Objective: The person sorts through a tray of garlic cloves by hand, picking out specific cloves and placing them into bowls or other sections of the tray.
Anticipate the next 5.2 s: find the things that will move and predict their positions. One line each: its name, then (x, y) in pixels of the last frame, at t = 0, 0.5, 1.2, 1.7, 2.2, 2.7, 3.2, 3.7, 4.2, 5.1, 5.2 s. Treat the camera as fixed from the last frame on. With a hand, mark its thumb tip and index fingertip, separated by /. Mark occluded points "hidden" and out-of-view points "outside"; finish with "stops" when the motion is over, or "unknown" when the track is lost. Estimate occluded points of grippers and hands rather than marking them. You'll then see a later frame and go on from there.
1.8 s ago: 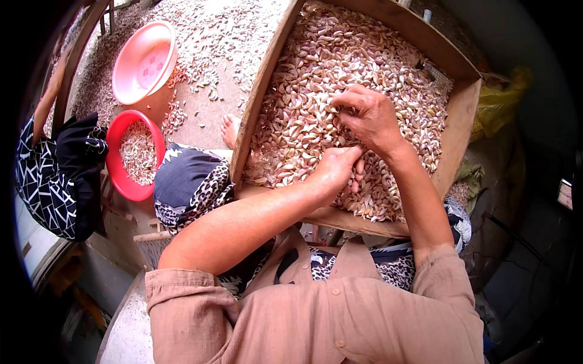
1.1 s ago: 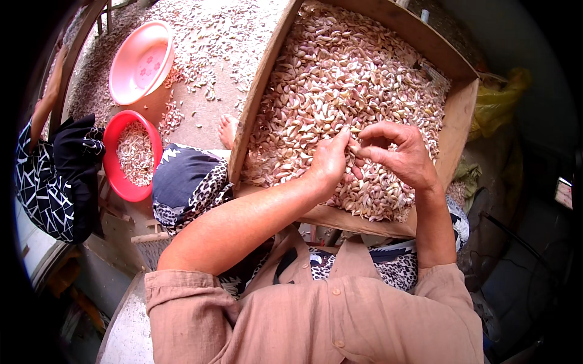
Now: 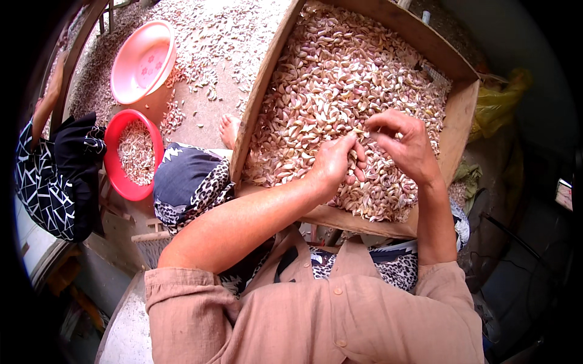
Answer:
left hand: (352, 134)/(362, 157) (371, 149)/(363, 174) (377, 158)/(365, 181) (383, 181)/(365, 199) (381, 194)/(360, 207) (372, 186)/(354, 199) (368, 187)/(347, 198) (368, 186)/(346, 199) (368, 185)/(346, 197) (371, 178)/(350, 194) (370, 177)/(350, 193)
right hand: (379, 135)/(373, 125) (380, 86)/(380, 77) (379, 73)/(379, 66) (321, 74)/(329, 57) (357, 121)/(357, 102) (414, 178)/(414, 169) (437, 141)/(431, 135) (416, 160)/(412, 151) (410, 159)/(408, 154) (411, 143)/(409, 139) (410, 144)/(408, 139)

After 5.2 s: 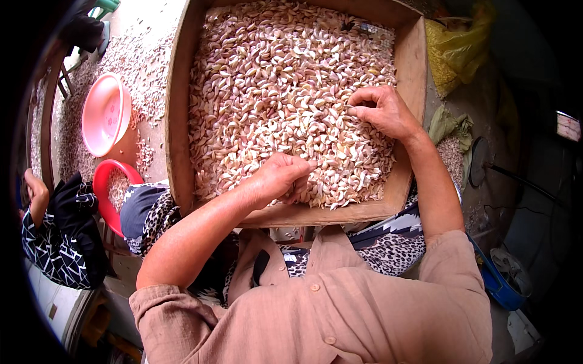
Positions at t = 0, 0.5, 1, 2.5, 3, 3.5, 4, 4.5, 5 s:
left hand: (315, 162)/(295, 185) (329, 190)/(304, 209) (335, 200)/(307, 225) (327, 204)/(303, 233) (335, 195)/(314, 225) (341, 217)/(316, 241) (342, 216)/(318, 237) (344, 220)/(319, 241) (346, 226)/(321, 246)
right hand: (356, 112)/(354, 107) (353, 109)/(350, 103) (332, 125)/(328, 119) (232, 193)/(219, 188) (311, 140)/(303, 129) (356, 169)/(354, 156) (351, 129)/(351, 123) (355, 114)/(354, 108) (353, 152)/(352, 142)

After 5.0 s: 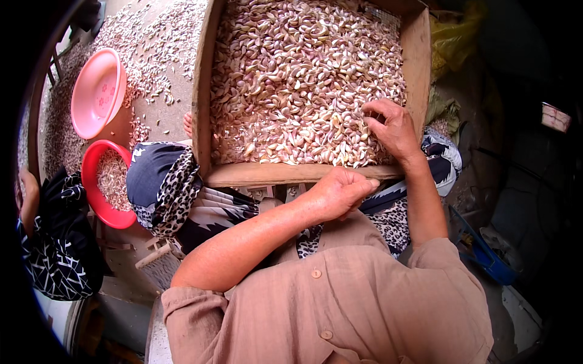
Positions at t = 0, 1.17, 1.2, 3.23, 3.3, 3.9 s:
pale garlic clove: hidden (356, 111) (357, 111) (350, 140) (352, 140) (342, 145)
left hand: (376, 182)/(353, 204) (371, 168)/(353, 193) (369, 165)/(353, 191) (357, 153)/(347, 183) (352, 146)/(344, 177) (342, 141)/(336, 170)
right hand: (371, 118)/(369, 109) (356, 117)/(357, 109) (357, 117)/(358, 109) (355, 143)/(351, 140) (359, 145)/(352, 142) (352, 155)/(348, 150)

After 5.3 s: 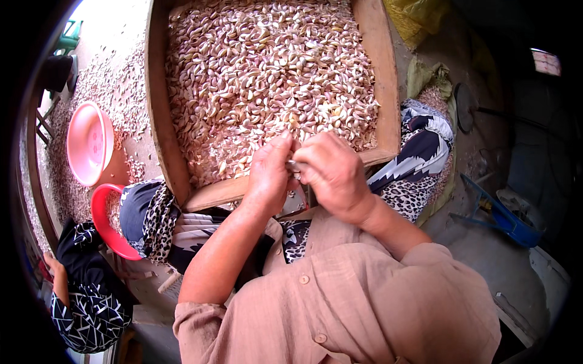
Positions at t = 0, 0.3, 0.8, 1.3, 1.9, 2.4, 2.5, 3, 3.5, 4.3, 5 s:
handful of garlic cloves and scraps: (296, 173) (255, 167) (170, 156) (117, 177) (106, 186) (116, 177) (118, 176) (163, 157) hidden hidden hidden
garlic clove with loose skin: hidden hidden hidden hidden hidden hidden hidden (316, 138) (293, 114) stops
left hand: (285, 135)/(299, 150) (269, 127)/(285, 144) (139, 117)/(160, 147) (88, 150)/(107, 171) (78, 160)/(96, 182) (85, 149)/(106, 172) (87, 148)/(108, 170) (136, 115)/(152, 143) (281, 105)/(286, 136) (287, 112)/(291, 128) (287, 115)/(289, 128)
right hand: (305, 166)/(304, 161) (285, 170)/(283, 160) (379, 120)/(379, 112) (359, 102)/(361, 98) (348, 125)/(346, 121) (320, 143)/(320, 137) (323, 144)/(321, 137) (324, 141)/(317, 135) (303, 115)/(299, 109) (295, 110)/(284, 106) (300, 110)/(286, 103)

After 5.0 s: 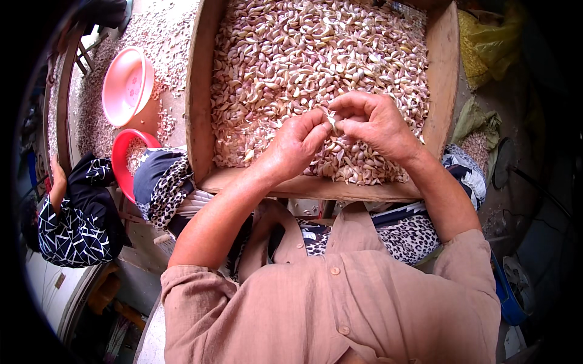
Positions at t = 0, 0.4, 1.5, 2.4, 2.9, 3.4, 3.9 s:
whitish garlic clove: hidden hidden (309, 67) (333, 108) (326, 116) stops
left hand: (329, 124)/(327, 137) (333, 129)/(329, 139) (315, 96)/(312, 122) (327, 113)/(327, 135) (322, 113)/(325, 132) (322, 119)/(322, 136) (322, 116)/(321, 137)
right hand: (343, 124)/(332, 111) (343, 129)/(332, 116) (316, 69)/(318, 65) (341, 109)/(331, 112) (334, 116)/(325, 114) (335, 122)/(331, 121) (331, 123)/(329, 121)

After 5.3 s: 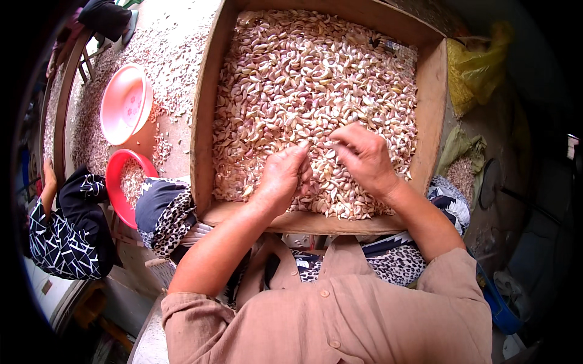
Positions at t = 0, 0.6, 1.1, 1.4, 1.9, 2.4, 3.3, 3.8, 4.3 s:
small garlic clove: hidden hidden hidden hidden (348, 115) (337, 141) hidden hidden hidden
brownish garlic clove: hidden hidden hidden hidden hidden hidden (329, 155) (321, 175) hidden
left hand: (305, 141)/(300, 166) (323, 156)/(314, 183) (334, 172)/(317, 196) (334, 170)/(317, 194) (328, 165)/(320, 188) (318, 161)/(326, 181) (315, 157)/(329, 175) (317, 156)/(330, 171) (326, 162)/(324, 184)
right hand: (341, 147)/(336, 137) (325, 160)/(321, 135) (348, 148)/(359, 149) (357, 114)/(354, 107) (352, 115)/(355, 111) (349, 150)/(346, 143) (342, 156)/(337, 149) (331, 177)/(330, 169) (345, 138)/(344, 130)

